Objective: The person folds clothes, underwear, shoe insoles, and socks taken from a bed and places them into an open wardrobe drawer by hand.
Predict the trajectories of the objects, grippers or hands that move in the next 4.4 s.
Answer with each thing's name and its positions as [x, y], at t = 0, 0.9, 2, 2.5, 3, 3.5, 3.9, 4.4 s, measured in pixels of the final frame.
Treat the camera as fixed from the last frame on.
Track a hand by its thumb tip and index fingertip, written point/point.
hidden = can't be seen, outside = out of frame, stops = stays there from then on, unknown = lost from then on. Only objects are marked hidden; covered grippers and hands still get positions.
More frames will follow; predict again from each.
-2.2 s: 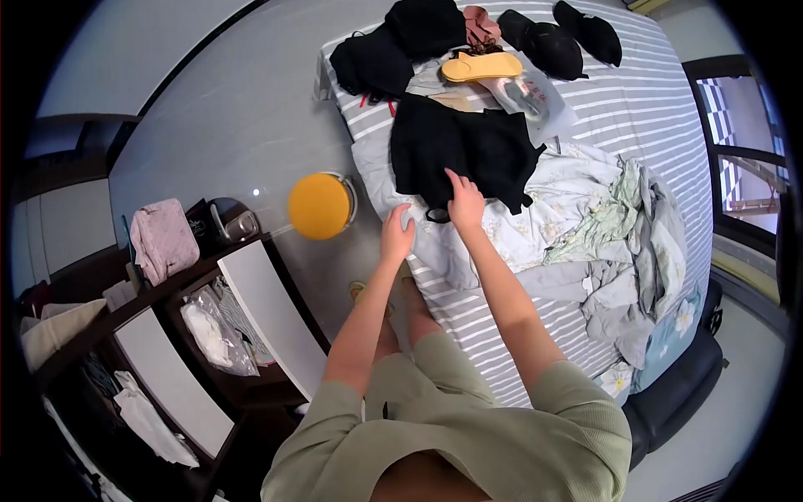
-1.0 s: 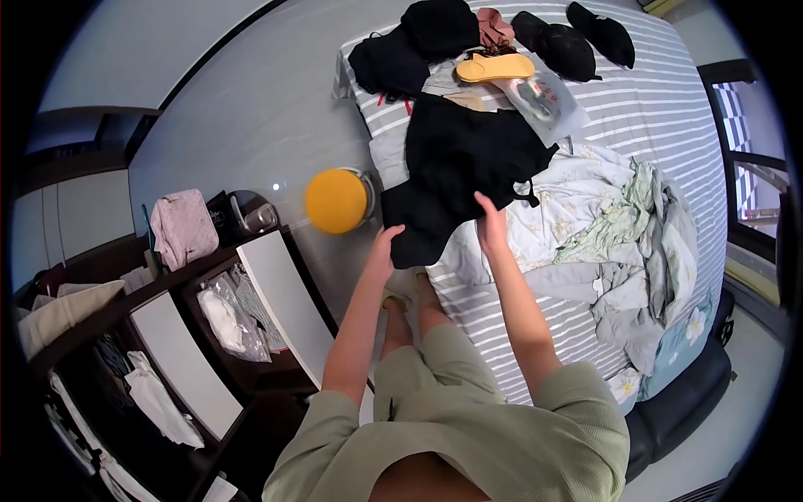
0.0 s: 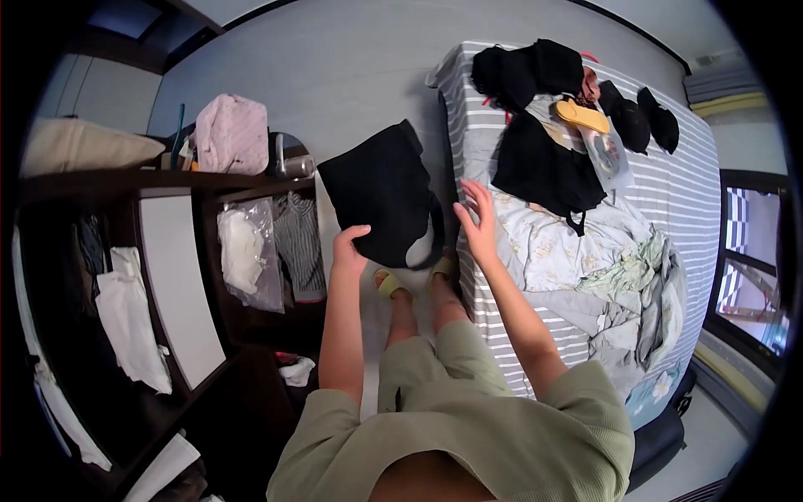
folded black camisole: [379, 192] [262, 274] [294, 245] stops
left hand: [363, 229]/[371, 211] [244, 297]/[250, 279] [310, 274]/[293, 249] [315, 262]/[302, 241] [379, 245]/[372, 222] [467, 224]/[468, 202] [506, 214]/[510, 196] [508, 182]/[494, 170]
right hand: [460, 207]/[465, 184] [277, 267]/[272, 271] [288, 246]/[317, 226] [312, 250]/[323, 226] [391, 229]/[404, 210] [479, 209]/[486, 199] [533, 208]/[535, 200] [555, 207]/[558, 205]

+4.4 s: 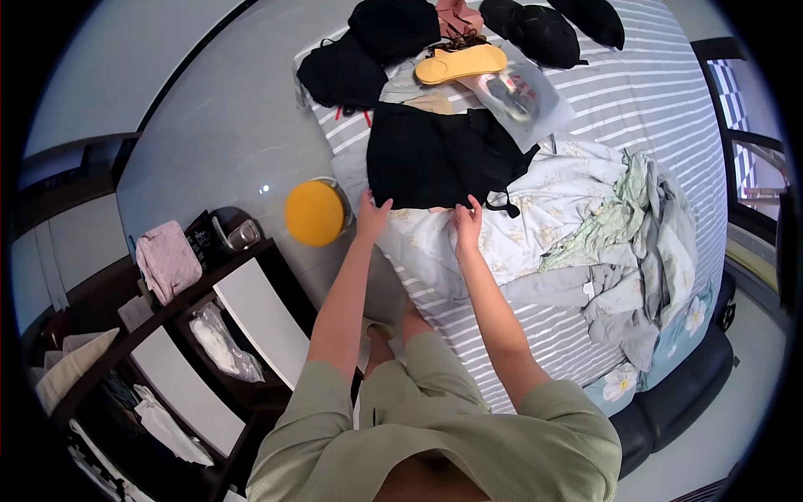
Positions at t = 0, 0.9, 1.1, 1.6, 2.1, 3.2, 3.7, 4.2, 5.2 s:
black underwear: [412, 157] [402, 184] [393, 210] [334, 264] [278, 338] [234, 347] [238, 331] [249, 332] [237, 335]
left hand: [389, 199]/[373, 190] [376, 216]/[383, 213] [376, 237]/[379, 225] [303, 280]/[311, 264] [233, 361]/[241, 348] [261, 372]/[247, 371] [262, 357]/[231, 347] [271, 354]/[241, 347] [243, 358]/[231, 350]
right hand: [458, 204]/[466, 196] [412, 240]/[417, 200] [382, 269]/[371, 226] [354, 278]/[356, 250] [288, 319]/[279, 317] [225, 347]/[213, 334] [258, 351]/[230, 334] [236, 330]/[227, 308] [234, 340]/[230, 337]

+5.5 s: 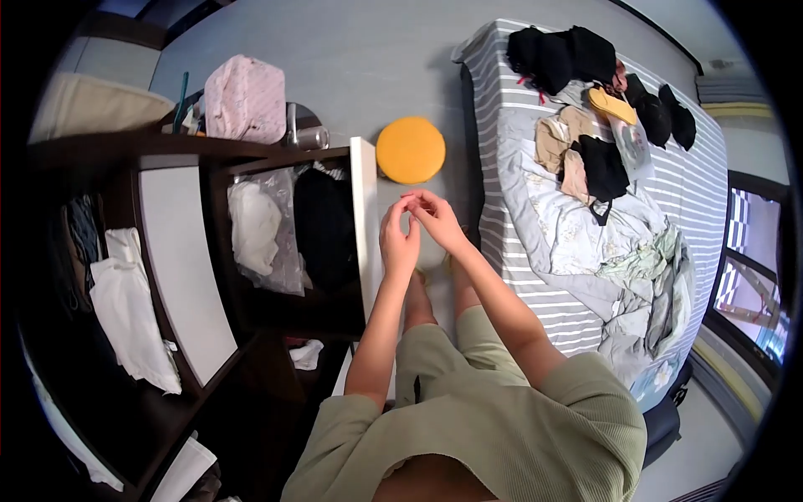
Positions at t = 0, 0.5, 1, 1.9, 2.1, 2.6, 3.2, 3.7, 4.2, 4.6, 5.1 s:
pale pink underwear: [573, 176] [573, 176] [573, 176] [586, 191] [580, 185] [538, 173] [455, 194] [355, 228] [257, 266] [315, 253] [316, 234]
left hand: [411, 217]/[408, 200] [493, 202]/[497, 186] [554, 206]/[558, 195] [583, 184]/[578, 181] [576, 175]/[575, 168] [526, 157]/[537, 148] [405, 208]/[390, 213] [284, 254]/[275, 246] [219, 334]/[212, 330] [299, 307]/[296, 300] [333, 282]/[319, 266]
right hand: [413, 207]/[406, 199] [508, 195]/[502, 186] [569, 196]/[572, 187] [574, 210]/[572, 209] [570, 214]/[568, 211] [529, 210]/[534, 189] [507, 192]/[504, 184] [433, 197]/[437, 193] [282, 210]/[279, 203] [319, 194]/[306, 181] [320, 223]/[309, 208]

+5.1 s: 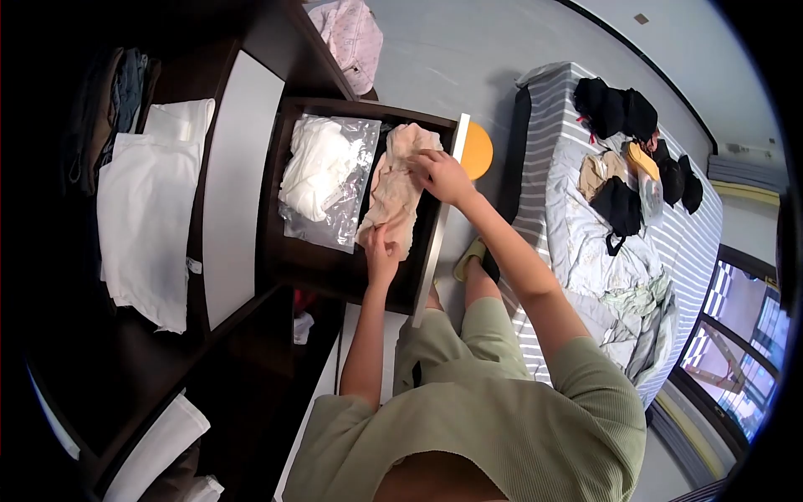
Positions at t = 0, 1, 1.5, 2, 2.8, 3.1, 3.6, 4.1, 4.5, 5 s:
beige underwear: [598, 173] [598, 173] [598, 173] [598, 173] [599, 173] [606, 182] [597, 190] [559, 195] [539, 169] [489, 237]
left hand: [395, 243]/[385, 224] [505, 204]/[504, 185] [575, 205]/[576, 195] [582, 216]/[583, 208] [588, 212]/[584, 210] [594, 202]/[587, 207] [597, 179]/[590, 179] [571, 158]/[580, 159] [499, 190]/[487, 168] [480, 224]/[489, 204]
right hand: [419, 177]/[413, 159] [545, 198]/[545, 180] [592, 214]/[594, 201] [592, 212]/[594, 201] [589, 204]/[587, 197] [600, 213]/[599, 205] [589, 221]/[598, 209] [577, 206]/[576, 196] [554, 196]/[560, 190] [515, 253]/[522, 237]

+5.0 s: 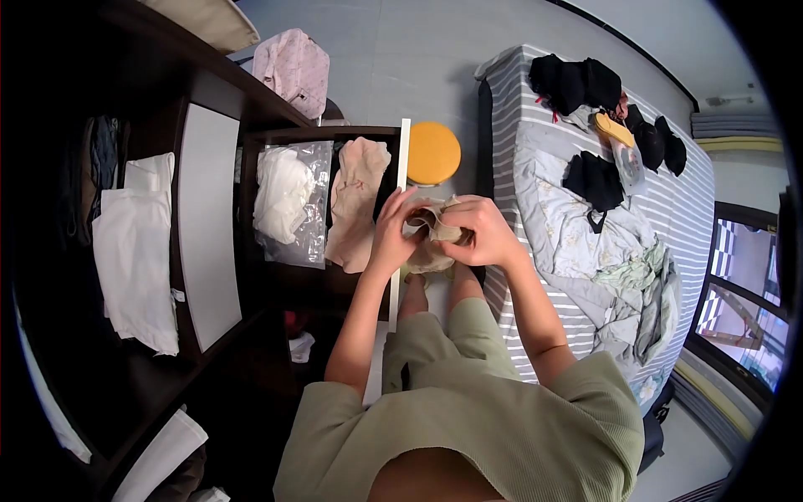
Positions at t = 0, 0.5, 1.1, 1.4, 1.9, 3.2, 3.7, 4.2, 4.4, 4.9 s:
beige underwear: [430, 235] [362, 211] [339, 193] [352, 212] [351, 204] [360, 195] stops
left hand: [421, 223]/[424, 202] [317, 217]/[341, 194] [313, 222]/[330, 200] [328, 269]/[343, 265] [376, 239]/[343, 206] [392, 209]/[384, 191] [502, 196]/[503, 184] [571, 200]/[571, 197] [581, 203]/[581, 201] [585, 199]/[584, 197]
right hand: [446, 246]/[451, 229] [379, 237]/[372, 223] [348, 247]/[349, 244] [362, 231]/[358, 195] [341, 197]/[348, 162] [403, 199]/[403, 173] [506, 197]/[511, 177] [569, 200]/[575, 187] [585, 207]/[592, 196] [618, 202]/[630, 202]

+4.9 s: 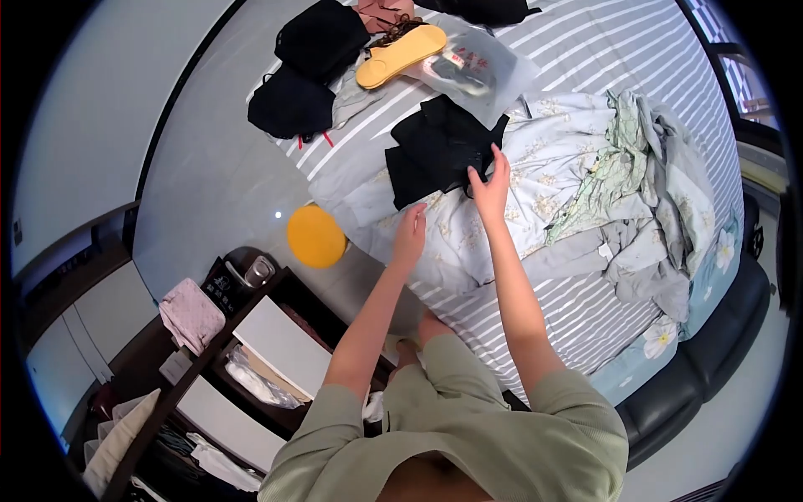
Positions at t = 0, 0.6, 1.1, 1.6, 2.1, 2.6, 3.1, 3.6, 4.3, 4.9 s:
black strappy camisole: [447, 143] [444, 150] [446, 198] [389, 221] [341, 276] [329, 325] [290, 357] [298, 377] [264, 389] [283, 369]
left hand: [421, 215]/[424, 207] [418, 169]/[426, 166] [421, 182]/[434, 183] [351, 246]/[357, 235] [300, 337]/[312, 305] [288, 381]/[287, 347] [251, 402]/[241, 385] [273, 414]/[272, 404] [260, 433]/[248, 421] [258, 390]/[245, 388]
right hand: [473, 169]/[494, 146] [447, 199]/[448, 190] [450, 260]/[445, 256] [466, 216]/[461, 202] [347, 260]/[338, 243] [302, 337]/[292, 333] [265, 375]/[258, 369] [275, 386]/[277, 386] [242, 401]/[248, 400] [270, 397]/[251, 384]

